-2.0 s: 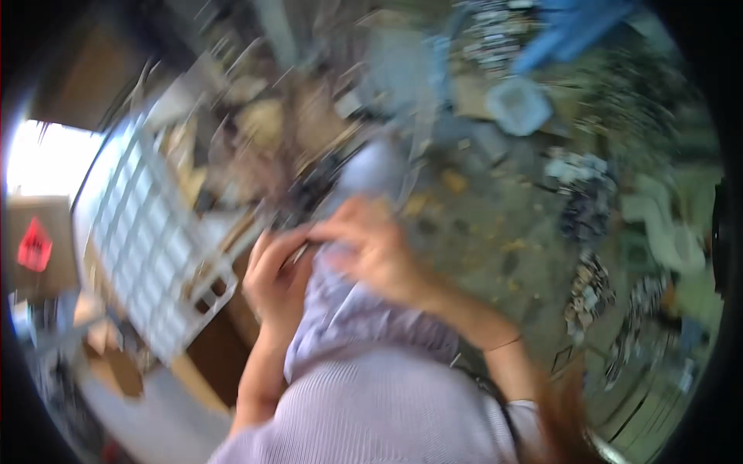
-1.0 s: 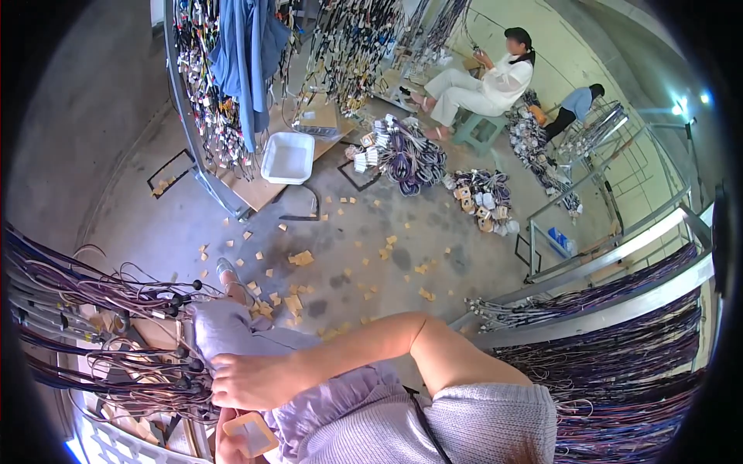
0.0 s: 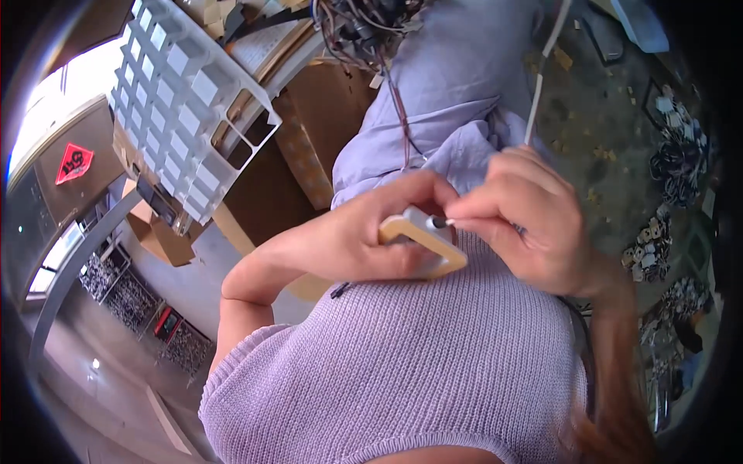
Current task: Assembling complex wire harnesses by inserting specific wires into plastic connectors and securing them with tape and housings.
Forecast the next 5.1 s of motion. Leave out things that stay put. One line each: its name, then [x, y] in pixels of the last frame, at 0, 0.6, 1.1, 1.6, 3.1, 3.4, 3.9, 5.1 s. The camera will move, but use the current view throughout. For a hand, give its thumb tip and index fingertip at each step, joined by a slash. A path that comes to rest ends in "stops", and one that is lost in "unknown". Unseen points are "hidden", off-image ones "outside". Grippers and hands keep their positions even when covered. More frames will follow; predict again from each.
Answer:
white square plastic housing with yellow rim: [423, 241] [413, 252] [374, 109] [396, 128] [311, 154] hidden hidden hidden
thin multicolored wire harness: [532, 128] [514, 117] [356, 15] [387, 46] [106, 173] [175, 131] [195, 96] hidden
left hand: [426, 263]/[457, 214] [425, 265]/[445, 233] [362, 94]/[368, 63] [390, 98]/[411, 95] [136, 159]/[123, 155] [200, 87]/[190, 85] [218, 63]/[208, 60] [455, 153]/[463, 134]
right hand: [464, 225]/[468, 212] [446, 208]/[449, 206] [392, 202]/[397, 195] [387, 213]/[392, 204] unknown

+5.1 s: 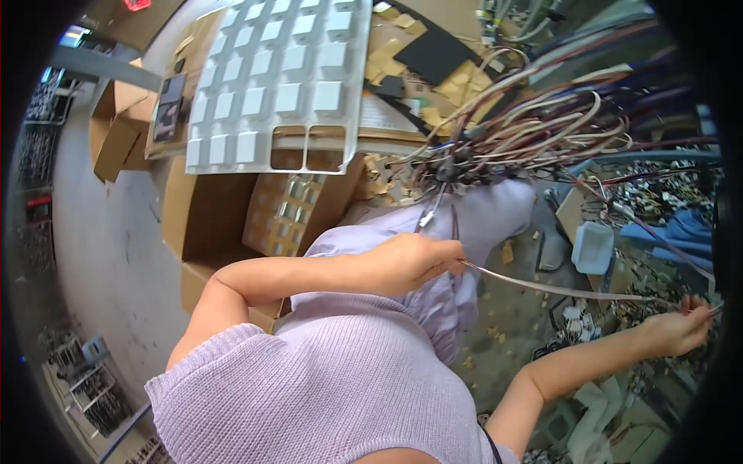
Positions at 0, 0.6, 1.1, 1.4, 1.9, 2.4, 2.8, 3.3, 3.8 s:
white square plastic housing with yellow rim: [247, 148] [247, 148] [238, 150] [218, 155] [376, 178] [433, 208] [433, 215] [444, 207] [418, 203]
thin multicolored wire harness: [569, 291] [412, 146] [364, 119] [379, 118] [536, 204] [555, 219] [557, 237] [545, 234] [493, 214]
left hand: [444, 276]/[458, 268] [273, 144]/[238, 137] [259, 150]/[234, 156] [249, 164]/[216, 154] [399, 206]/[380, 165] [447, 239]/[436, 193] [443, 238]/[437, 200] [414, 223]/[412, 196] [400, 205]/[390, 171]
right hand: [707, 310]/[705, 301] [377, 185]/[377, 179] [297, 153]/[299, 144] [301, 143]/[289, 137] [434, 190]/[430, 159] [467, 219]/[472, 199] [471, 230]/[472, 220] [457, 236]/[467, 225] [432, 207]/[441, 208]

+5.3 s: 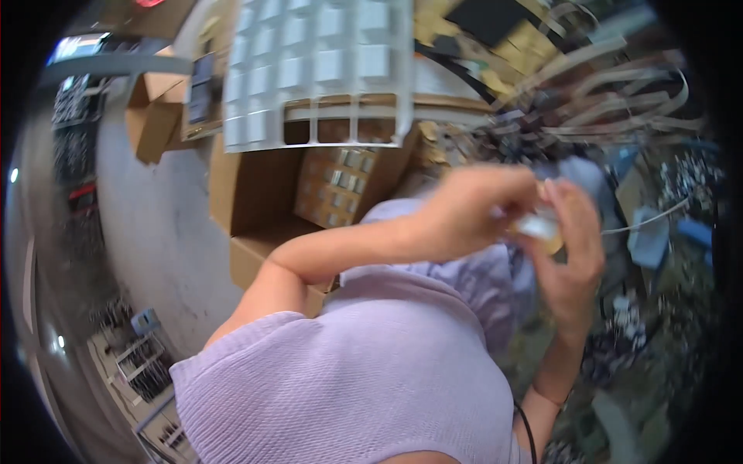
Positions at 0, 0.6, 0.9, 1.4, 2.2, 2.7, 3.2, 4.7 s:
white square plastic housing with yellow rim: [539, 229] [609, 241] [611, 248] [609, 243] [608, 245] [605, 247] [606, 247] [580, 254]
thin multicolored wire harness: [621, 230] [639, 246] [634, 249] [633, 248] [631, 249] [627, 249] [628, 251] [615, 250]
left hand: [516, 220]/[523, 209] [525, 248]/[542, 219] [528, 236]/[539, 217] [529, 243]/[541, 227] [526, 252]/[536, 233] [518, 175]/[570, 259] [542, 221]/[567, 272] [516, 251]/[519, 242]
right hand: [534, 237]/[561, 184] [553, 246]/[554, 243] [552, 244]/[553, 241] [557, 253]/[558, 253] [551, 260]/[553, 260] [543, 265]/[550, 265] [544, 264]/[550, 267] [528, 257]/[537, 252]

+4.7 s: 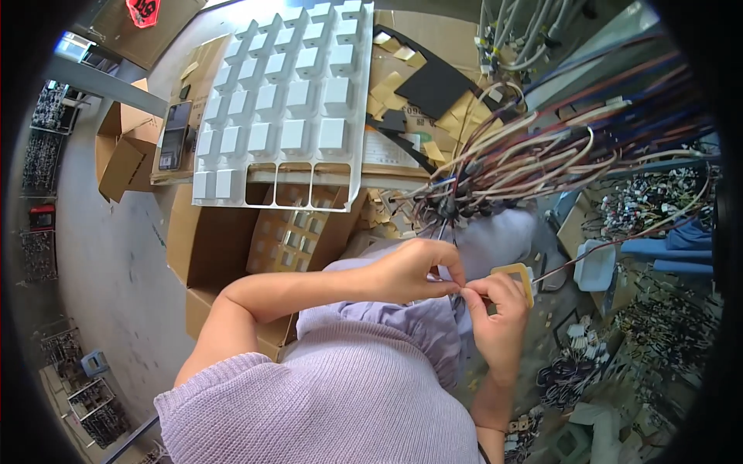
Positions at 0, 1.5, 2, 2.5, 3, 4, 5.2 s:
white square plastic housing with yellow rim: [513, 285] [472, 239] [438, 198] [439, 186] [445, 163] [460, 205] [534, 244]
thin multicolored wire harness: [546, 275] [542, 234] [442, 197] [430, 180] [435, 157] [417, 240] [491, 250]
black foam adhesive pad: hidden [394, 132] [419, 180] [422, 114] [428, 113] [465, 215] [452, 259]
left hand: [455, 293]/[457, 284] [445, 235]/[445, 229] [406, 189]/[411, 178] [404, 171]/[409, 167] [417, 143]/[420, 139] [394, 250]/[392, 240] [425, 253]/[428, 245]
right hand: [466, 295]/[473, 290] [402, 118]/[404, 116] [415, 160]/[423, 155] [439, 100]/[446, 97] [444, 99]/[436, 99] [480, 220]/[469, 203] [479, 250]/[484, 217]

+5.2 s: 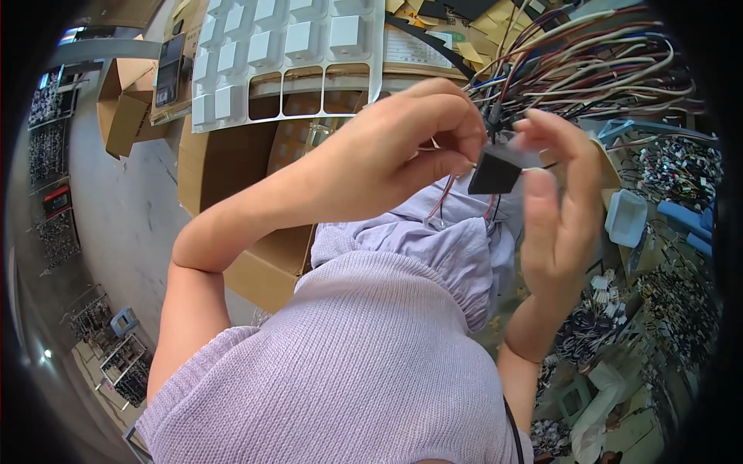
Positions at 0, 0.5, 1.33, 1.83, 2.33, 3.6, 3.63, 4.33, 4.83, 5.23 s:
white square plastic housing with yellow rim: [600, 166] [555, 187] [480, 220] [425, 262] [425, 311] [471, 171] [472, 170] [395, 200] [301, 156] [221, 125]
thin multicolored wire harness: [546, 166] [555, 194] [454, 231] [504, 255] [572, 257] [531, 108] [531, 109] [476, 152] [471, 34] hidden
black foam adhesive pad: [496, 172] [524, 167] [419, 227] hidden hidden hidden hidden hidden hidden hidden
left hand: [460, 162]/[464, 153] [506, 186]/[524, 141] [510, 231]/[529, 201] [469, 268]/[479, 260] [460, 323]/[476, 310] [505, 161]/[505, 152] [508, 160]/[507, 155] [405, 229]/[430, 194] [355, 217]/[353, 228] [161, 81]/[169, 88]
right hand: [531, 163]/[537, 120] [516, 192]/[541, 158] [499, 240]/[505, 199] [528, 256]/[542, 241] [489, 303]/[503, 298] [465, 233]/[452, 225] [464, 234]/[453, 227] [574, 269]/[551, 224] [663, 139]/[681, 147] unknown

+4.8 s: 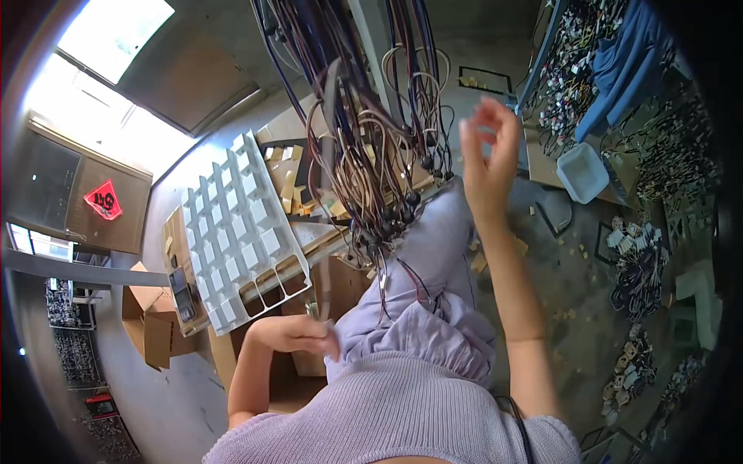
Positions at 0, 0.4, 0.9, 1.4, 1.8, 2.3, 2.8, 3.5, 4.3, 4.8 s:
white square plastic housing with yellow rim: [290, 328] [232, 324] [139, 312] [316, 267] [348, 257] [348, 257] hidden hidden hidden hidden
white square plastic housing with yellow rim: [228, 312] [228, 312] [228, 312] [228, 312] [228, 312] [228, 312] [227, 321] [226, 333] [309, 258] [367, 251]
thin multicolored wire harness: [326, 197] [205, 102] [157, 280] hidden hidden hidden hidden hidden hidden hidden
thin multicolored wire harness: hidden [454, 56] [519, 122] [531, 186] [481, 252] [406, 257] [344, 233] [356, 244] [426, 235] [471, 249]
white molded plastic tray: [238, 232] [238, 232] [238, 232] [238, 232] [238, 232] [238, 232] [238, 232] [223, 255] [255, 237] [255, 237]
left hand: [326, 347]/[334, 356] [181, 302]/[188, 306] [98, 322]/[103, 328] [295, 261]/[279, 242] [429, 296]/[436, 300] [323, 296]/[312, 289] [246, 279]/[232, 294] [208, 343]/[221, 331] [319, 264]/[328, 244] [371, 263]/[377, 248]
right hand: [460, 127]/[479, 107] [464, 74]/[451, 49] [537, 79]/[527, 85] [525, 212]/[513, 221] [577, 181]/[565, 170] [363, 285]/[372, 284] [279, 259]/[282, 248] [301, 264]/[301, 250] [366, 272]/[359, 258] [407, 268]/[409, 252]

